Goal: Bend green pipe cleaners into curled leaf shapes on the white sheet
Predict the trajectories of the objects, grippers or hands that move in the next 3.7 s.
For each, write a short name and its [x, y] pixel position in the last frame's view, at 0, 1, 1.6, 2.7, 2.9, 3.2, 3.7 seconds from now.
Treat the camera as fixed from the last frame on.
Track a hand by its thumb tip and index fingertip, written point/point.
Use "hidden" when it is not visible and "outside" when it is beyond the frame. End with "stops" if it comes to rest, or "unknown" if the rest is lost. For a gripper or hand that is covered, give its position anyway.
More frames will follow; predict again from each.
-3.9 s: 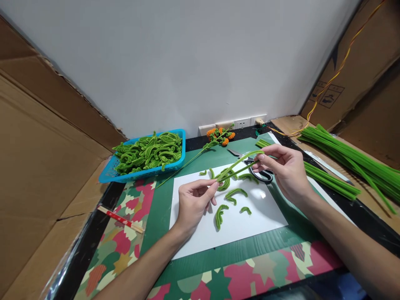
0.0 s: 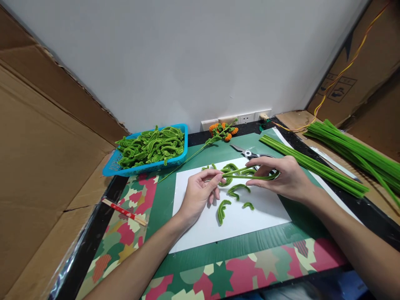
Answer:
long green pipe cleaner loop: [246, 172] [246, 173] [247, 172] [246, 160] [246, 161] stops
left hand: [225, 175]/[223, 175] [223, 174]/[223, 184] [226, 177]/[224, 186] [222, 172]/[219, 180] [224, 172]/[220, 183] stops
right hand: [247, 183]/[246, 169] [247, 183]/[248, 170] [248, 181]/[249, 168] [253, 171]/[247, 146] [254, 173]/[250, 147] [258, 170]/[254, 152] [257, 165]/[256, 156]

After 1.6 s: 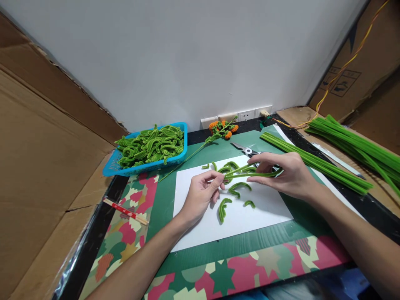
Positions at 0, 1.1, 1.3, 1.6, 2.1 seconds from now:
long green pipe cleaner loop: [248, 170] [247, 158] [247, 159] stops
right hand: [249, 180]/[249, 166] [254, 169]/[248, 144] [255, 171]/[250, 145] [258, 168]/[255, 150] [258, 163]/[257, 154]

